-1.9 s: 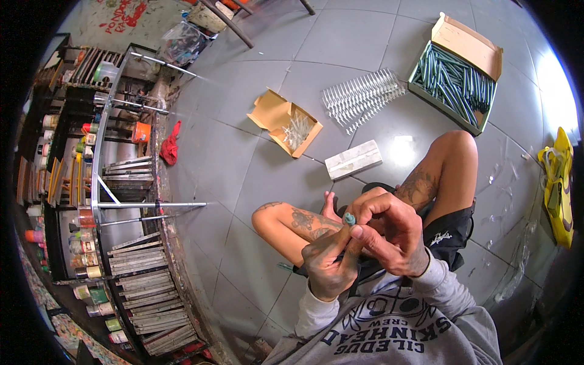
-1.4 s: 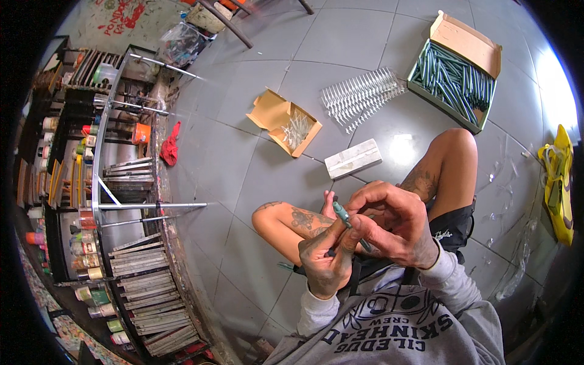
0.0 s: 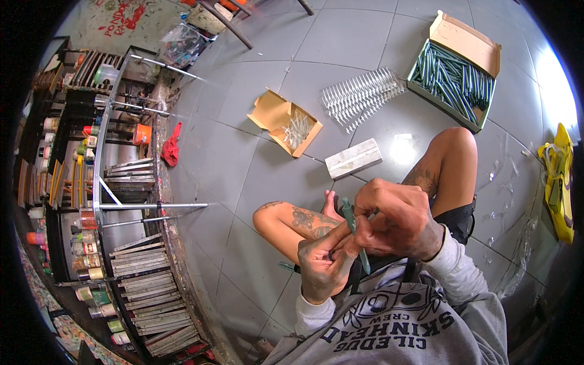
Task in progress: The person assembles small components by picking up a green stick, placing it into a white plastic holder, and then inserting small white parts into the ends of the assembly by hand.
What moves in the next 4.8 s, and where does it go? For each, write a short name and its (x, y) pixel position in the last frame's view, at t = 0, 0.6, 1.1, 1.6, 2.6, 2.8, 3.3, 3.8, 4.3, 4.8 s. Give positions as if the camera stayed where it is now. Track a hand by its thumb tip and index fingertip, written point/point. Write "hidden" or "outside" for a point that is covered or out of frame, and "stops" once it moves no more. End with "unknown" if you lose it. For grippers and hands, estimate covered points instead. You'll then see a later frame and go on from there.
green pen with white print: (356, 235) (357, 241) (354, 240) (355, 240) (347, 248) (345, 249) (338, 248) (326, 248) (313, 249) (306, 247)
left hand: (361, 238)/(358, 218) (363, 243)/(366, 223) (360, 243)/(357, 220) (357, 240)/(356, 221) (325, 217)/(335, 207) (321, 216)/(332, 207) (312, 218)/(323, 199) (295, 216)/(312, 203) (280, 221)/(301, 210) (273, 220)/(288, 205)
right hand: (359, 223)/(364, 212) (360, 233)/(364, 216) (363, 221)/(366, 209) (359, 226)/(366, 210) (357, 225)/(353, 219) (352, 227)/(348, 220) (348, 241)/(352, 236) (345, 246)/(339, 241) (340, 250)/(326, 248) (334, 260)/(321, 256)

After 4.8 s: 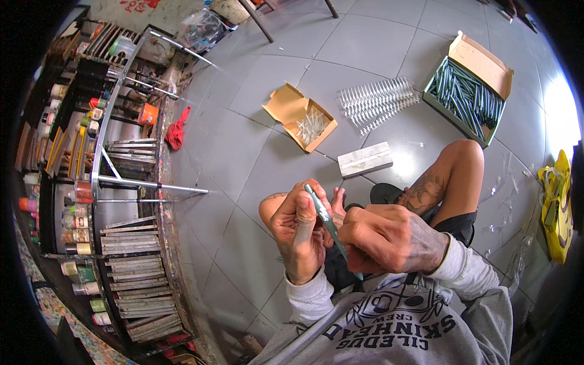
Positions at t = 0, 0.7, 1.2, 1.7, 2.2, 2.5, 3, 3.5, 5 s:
green pen with white print: (332, 230) (321, 229) (316, 228) (311, 225) (303, 223) (299, 220) (290, 217) (285, 216) (266, 219)
left hand: (304, 198)/(317, 186) (292, 197)/(305, 184) (283, 195)/(305, 187) (279, 194)/(302, 188) (271, 191)/(295, 188) (266, 188)/(289, 184) (251, 183)/(277, 179) (248, 179)/(270, 176) (230, 180)/(248, 175)
right hand: (355, 248)/(348, 239) (348, 261)/(350, 249) (347, 263)/(343, 251) (348, 263)/(341, 253) (342, 269)/(334, 255) (342, 270)/(333, 256) (342, 271)/(335, 263) (342, 274)/(335, 268) (334, 290)/(326, 275)

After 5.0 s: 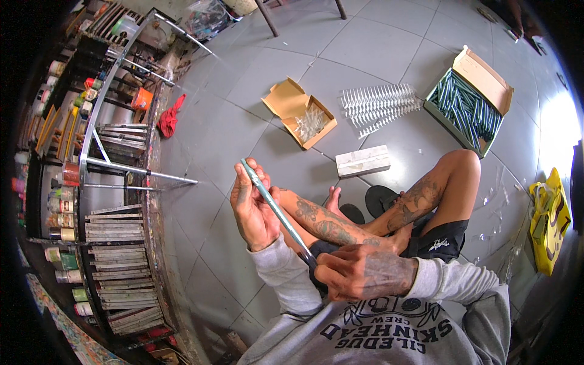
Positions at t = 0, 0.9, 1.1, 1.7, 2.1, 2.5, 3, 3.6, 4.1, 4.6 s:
green pen with white print: (277, 211) (227, 247) (253, 263) (280, 258) stops
left hand: (232, 169)/(251, 164) (212, 235)/(220, 227) (241, 252)/(248, 247) (273, 247)/(280, 248) (273, 244)/(278, 243) (276, 243)/(277, 245) (254, 243)/(253, 241) (398, 201)/(399, 194) (301, 363)/(335, 346) outside
right hand: (333, 289)/(327, 273) (458, 153)/(462, 159) (489, 131)/(491, 136) (497, 158)/(493, 164) (496, 160)/(493, 166) (494, 161)/(491, 166) (501, 180)/(502, 183) (475, 262)/(478, 263) (439, 232)/(432, 214) (489, 239)/(474, 227)

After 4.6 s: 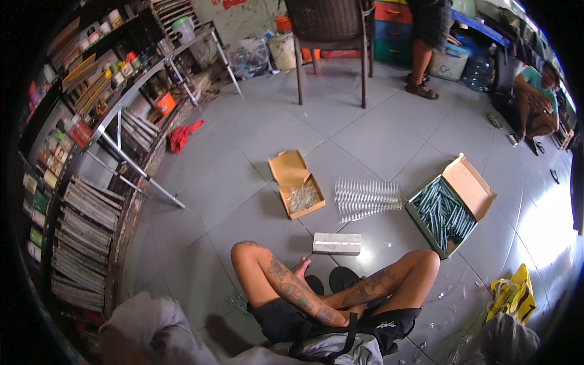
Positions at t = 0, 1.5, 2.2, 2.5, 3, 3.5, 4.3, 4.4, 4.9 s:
plain green pen: hidden hidden (374, 215) (365, 225) (359, 235) stops
left hand: outside (349, 259)/(350, 232) (343, 232)/(343, 222) (345, 245)/(347, 229) (343, 247)/(341, 225) (345, 240)/(341, 234) (352, 242)/(341, 235) (349, 241)/(342, 235) (347, 240)/(341, 233)
right hand: (423, 321)/(412, 310) (444, 228)/(452, 225) (396, 223)/(395, 222) (382, 227)/(381, 228) (372, 238)/(373, 235) (372, 243)/(375, 241) (369, 241)/(369, 238) stops

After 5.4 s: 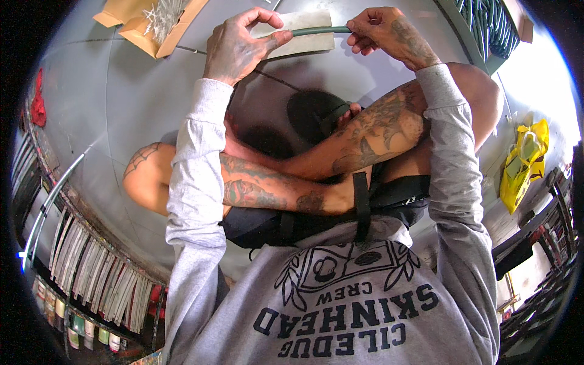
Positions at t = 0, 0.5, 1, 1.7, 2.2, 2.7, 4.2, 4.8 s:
plain green pen: (312, 30) (305, 32) (302, 31) (297, 30) stops
small clear sticker strip: hidden hidden hidden hidden hidden (170, 28) (242, 1) outside
left hand: (291, 36)/(275, 26) (282, 36)/(276, 26) (278, 38)/(277, 25) (280, 19)/(266, 17) (181, 14)/(173, 20) (174, 29)/(165, 32) (238, 11)/(253, 12) (283, 5)/outside
right hand: (349, 22)/(351, 30) (344, 23)/(344, 31) (335, 21)/(337, 30) (352, 5)/(347, 15) (376, 3)/outside (368, 3)/outside outside outside

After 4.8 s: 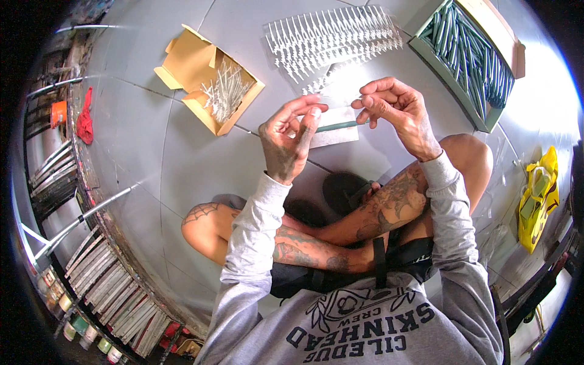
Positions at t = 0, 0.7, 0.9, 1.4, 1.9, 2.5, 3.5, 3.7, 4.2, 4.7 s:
small clear sticker strip: (339, 102) (339, 164) (340, 162) (359, 153) (327, 180) (397, 169) (415, 137) (404, 133) hidden hidden
thin metal tool: hidden hidden hidden hidden hidden hidden (248, 265) (248, 265) (248, 265) (270, 231)
left hand: (318, 111)/(315, 96) (337, 148)/(331, 149) (340, 147)/(334, 146) (353, 162)/(348, 155) (318, 177)/(319, 170) (403, 178)/(398, 161) (415, 148)/(410, 136) (398, 147)/(391, 132) (251, 252)/(240, 253) (274, 243)/(267, 245)
right hand: (369, 98)/(363, 94) (343, 137)/(342, 133) (346, 132)/(346, 131) (368, 148)/(365, 145) (341, 183)/(340, 168) (412, 157)/(396, 152) (434, 145)/(416, 133) (418, 122)/(406, 113) (464, 184)/(457, 175) (486, 198)/(486, 194)

